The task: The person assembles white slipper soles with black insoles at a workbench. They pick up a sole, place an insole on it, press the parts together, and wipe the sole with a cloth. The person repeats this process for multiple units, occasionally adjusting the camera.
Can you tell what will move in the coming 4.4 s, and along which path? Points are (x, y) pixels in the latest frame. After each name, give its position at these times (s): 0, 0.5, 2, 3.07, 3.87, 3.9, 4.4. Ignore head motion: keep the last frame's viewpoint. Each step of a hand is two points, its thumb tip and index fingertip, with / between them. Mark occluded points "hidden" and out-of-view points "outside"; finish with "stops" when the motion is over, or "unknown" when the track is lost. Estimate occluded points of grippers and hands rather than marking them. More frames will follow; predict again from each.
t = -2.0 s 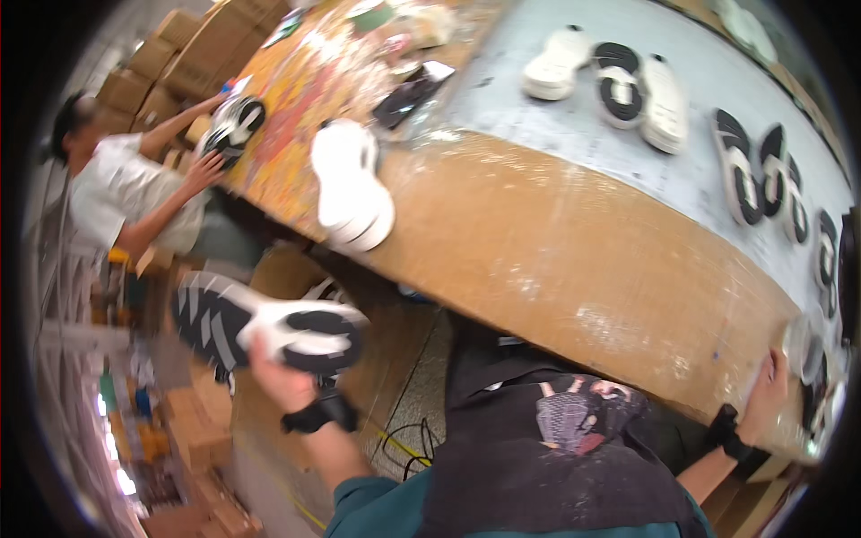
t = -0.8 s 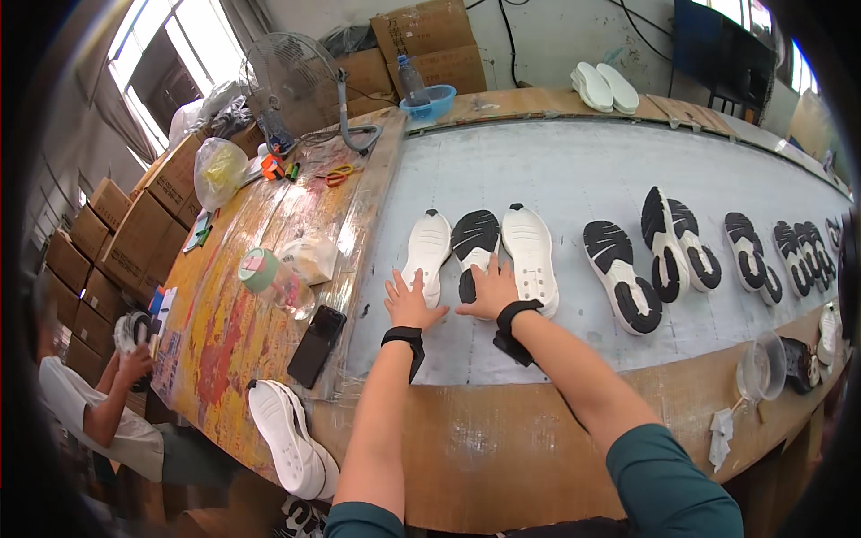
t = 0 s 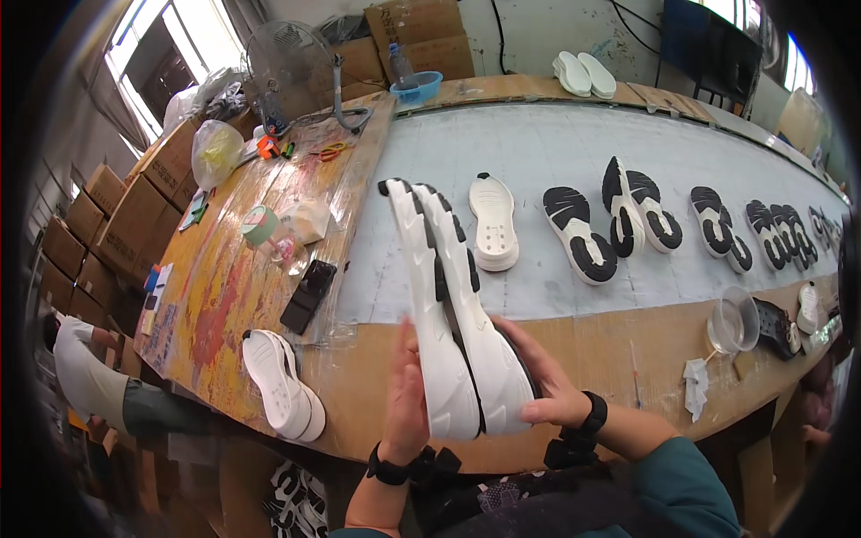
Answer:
white shoe sole with black tread: (430, 316) (448, 369) (439, 418) hidden hidden hidden hidden
white shoe sole with black tread: (474, 316) (523, 373) hidden hidden hidden hidden hidden
white shoe sole with black tread: (494, 222) (494, 222) (494, 222) (494, 222) (397, 359) (402, 358) (447, 390)
white shoe sole with black tread: (580, 234) (580, 234) (580, 234) (553, 222) (457, 272) (459, 279) (495, 385)
left hand: (411, 365)/(417, 323) (452, 406)/(441, 369) (448, 442)/(453, 377) (309, 447)/(314, 424) (391, 372)/(402, 344) (388, 373)/(400, 343) (433, 400)/(469, 372)
right hand: (525, 416)/(490, 318) (532, 451)/(525, 360) (520, 420)/(504, 352) (549, 248)/(555, 222) (484, 264)/(477, 248) (481, 276)/(472, 255) (516, 458)/(517, 399)

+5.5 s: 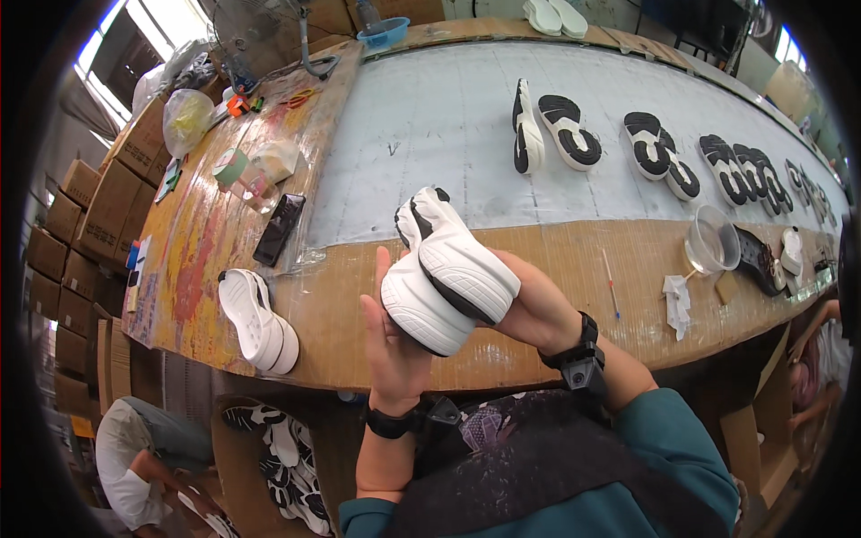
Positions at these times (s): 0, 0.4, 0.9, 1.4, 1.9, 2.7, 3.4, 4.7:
white shoe sole with black tread: (460, 256) (458, 252) (350, 360) (408, 312) (444, 301) (481, 275) (659, 281) (676, 293)
white shoe sole with black tread: (420, 289) (422, 280) (347, 292) (390, 344) (388, 347) (240, 482) hidden hidden
white shoe sole with black tread: (526, 126) (526, 126) (526, 126) (526, 126) (526, 126) (526, 126) (526, 126) (443, 150)
white shoe sole with black tread: (569, 130) (569, 130) (569, 130) (569, 130) (569, 130) (569, 130) (569, 130) (496, 145)
left hand: (355, 297)/(391, 253) (412, 337)/(403, 272) (414, 395)/(370, 352) (450, 435)/(354, 352) (453, 434)/(380, 349) (266, 496)/(244, 461) (332, 337)/(339, 313) (433, 186)/(450, 170)
right hand: (489, 255)/(452, 257) (496, 270)/(460, 250) (440, 396)/(399, 325) (455, 338)/(424, 327) (477, 332)/(441, 317) (535, 288)/(509, 264) (691, 296)/(690, 271) (522, 137)/(512, 130)

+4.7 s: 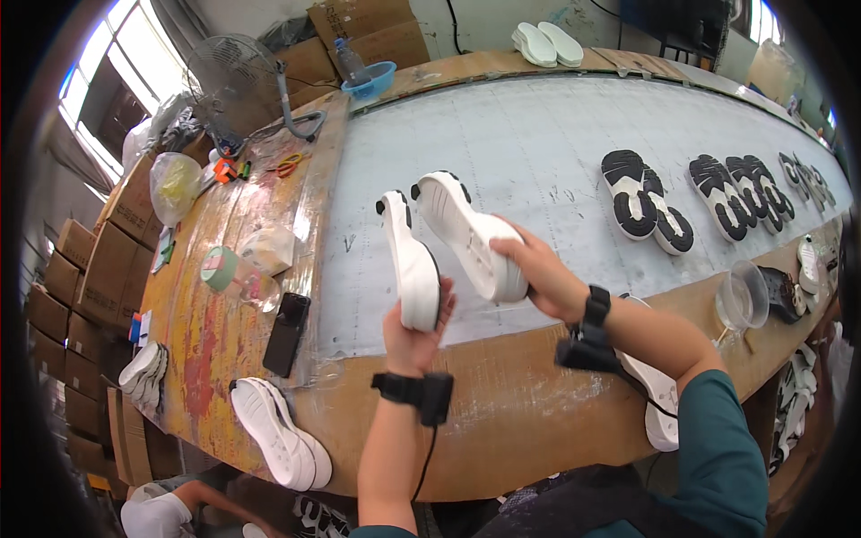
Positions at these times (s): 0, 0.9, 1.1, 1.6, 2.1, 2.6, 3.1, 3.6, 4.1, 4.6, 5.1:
white shoe sole with black tread: (410, 261) (518, 400) (574, 399) (604, 404) (587, 415) outside hidden hidden hidden hidden hidden
white shoe sole with black tread: (470, 237) (397, 349) (493, 390) (558, 449) (541, 460) (430, 523) hidden hidden hidden hidden hidden
pair of black-and-white shoe soles: (644, 202) (644, 202) (644, 202) (644, 202) (644, 202) (644, 202) (644, 202) (631, 206) (627, 208) (644, 227) (529, 469)
left hand: (406, 294)/(423, 272) (493, 485)/(458, 426) (510, 490)/(482, 456) outside/(515, 429) (470, 507)/(497, 421) outside/(417, 531) outside (475, 471)/(473, 450) (491, 476)/(489, 458) (550, 457)/(544, 410) (500, 481)/(540, 429)
right hand: (495, 241)/(485, 222) (561, 485)/(556, 425) (591, 458)/(566, 427) (599, 429)/(567, 408) (600, 421)/(562, 412) (573, 528)/(547, 479) (607, 510)/(587, 478) (596, 235)/(604, 192) (641, 259)/(646, 206) (721, 249)/(684, 235) (636, 533)/(603, 445)

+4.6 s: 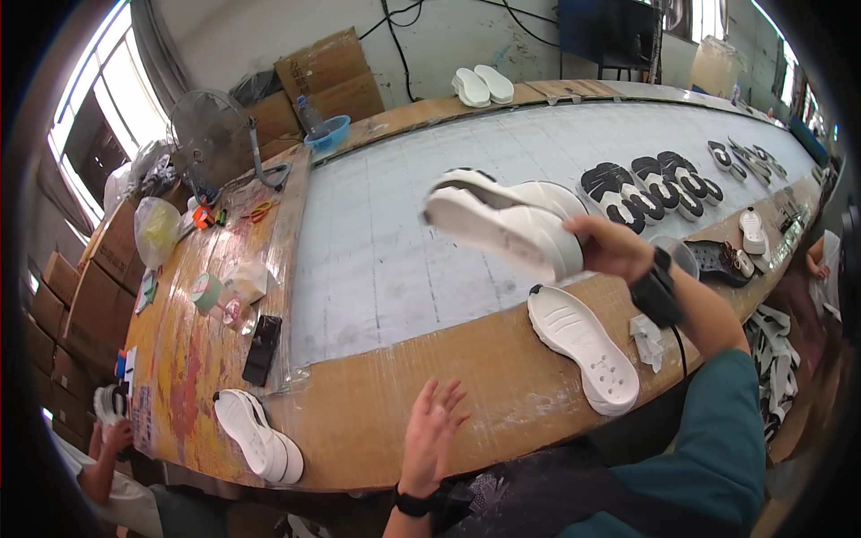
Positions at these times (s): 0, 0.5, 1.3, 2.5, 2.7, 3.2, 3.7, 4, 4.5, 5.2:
white shoe sole with black tread: (583, 348) (583, 348) (583, 348) (583, 348) (583, 348) (583, 348) (588, 340) (563, 353) (477, 430) (490, 423)
pair of black-and-white shoe soles: (504, 225) (407, 407) (471, 375) (445, 402) (417, 412) outside hidden hidden hidden hidden
small white cloth: (647, 342) (647, 342) (647, 342) (647, 342) (647, 342) (647, 342) (647, 342) (647, 342) (651, 320) (692, 335)
left hand: (439, 409)/(438, 378) (387, 417)/(420, 380) (438, 450)/(434, 406) (413, 431)/(439, 408) (415, 476)/(427, 420) outside (358, 456)/(370, 437) (481, 416)/(496, 394) (455, 424)/(484, 395) (465, 406)/(504, 392)
right hand: (564, 223)/(545, 223) (522, 473)/(481, 396) (500, 400)/(475, 375) (476, 412)/(461, 368) (484, 443)/(458, 391) (469, 454)/(446, 438) (601, 392)/(616, 346) (593, 425)/(601, 357) (648, 320)/(654, 317) (708, 310)/(706, 305)

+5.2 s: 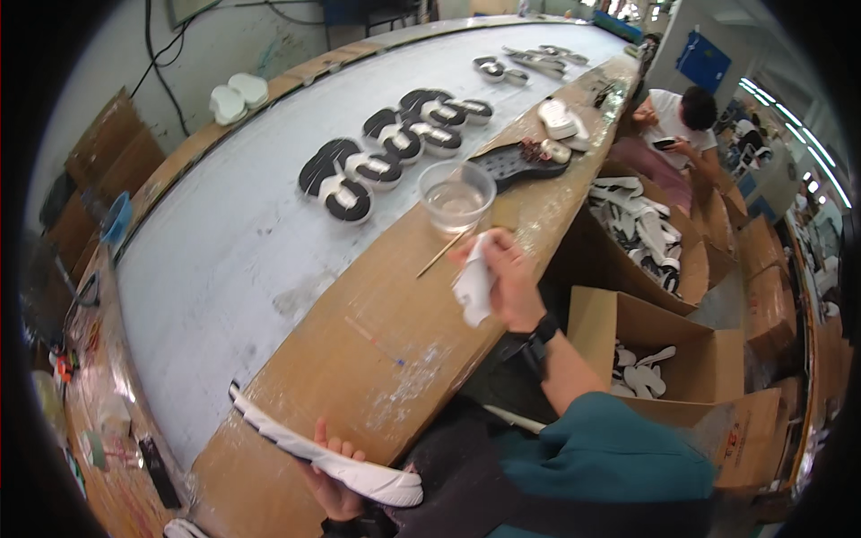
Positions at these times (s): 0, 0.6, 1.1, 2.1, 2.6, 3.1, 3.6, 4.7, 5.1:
white shoe sole with black tread: (326, 457) (322, 458) (330, 452) (348, 441) (327, 455) (323, 454) (357, 469) stops
small white cloth: (474, 282) hidden hidden (471, 169) (428, 364) (315, 442) (343, 443) (410, 440) (404, 437)
left hand: (292, 455)/(322, 421) (311, 453)/(327, 420) (307, 458)/(326, 414) (320, 450)/(344, 417) (316, 478)/(320, 447) (283, 468)/(314, 431) (324, 481)/(344, 438) (331, 488)/(348, 446) (338, 495)/(347, 448)
right hand: (483, 246)/(479, 241) (347, 406)/(345, 398) (354, 407)/(349, 396) (489, 174)/(483, 173) (419, 353)/(403, 341) (337, 439)/(324, 436) (358, 450)/(347, 451) (369, 443)/(360, 447) (372, 452)/(363, 452)

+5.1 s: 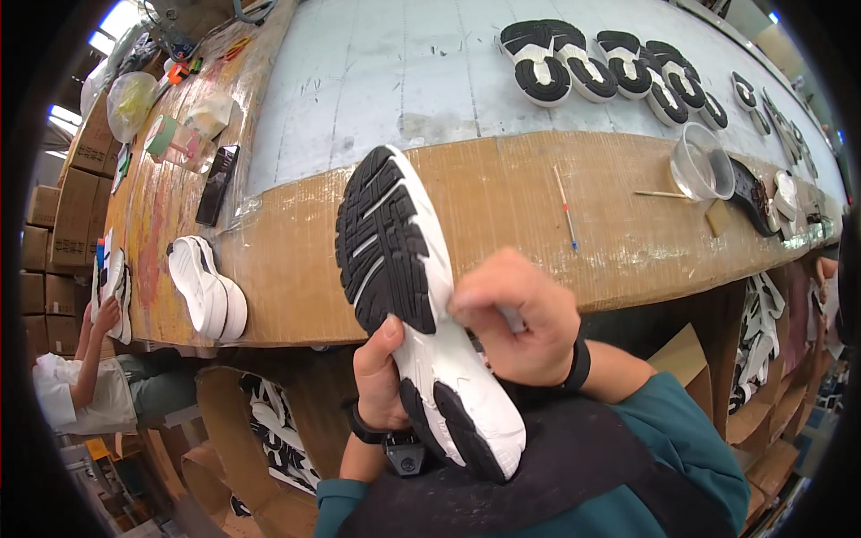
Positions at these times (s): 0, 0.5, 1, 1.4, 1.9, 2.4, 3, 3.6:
white shoe sole with black tread: (424, 316) (419, 315) (419, 312) (410, 323) (405, 315) (399, 312) (395, 315) (385, 313)
small white cloth: (511, 319) (507, 313) (509, 303) (494, 337) (490, 323) (483, 327) (474, 325) (464, 321)
left hand: (383, 321)/(430, 283) (379, 321)/(430, 284) (368, 328)/(427, 287) (368, 330)/(416, 283) (358, 327)/(411, 289) (370, 328)/(411, 289) (363, 328)/(405, 283) (353, 330)/(393, 284)
right hand: (462, 307)/(465, 301) (457, 292)/(457, 291) (456, 293)/(459, 289) (450, 327)/(445, 324) (448, 327)/(452, 299) (445, 325)/(449, 288) (439, 319)/(439, 298) (422, 324)/(432, 308)

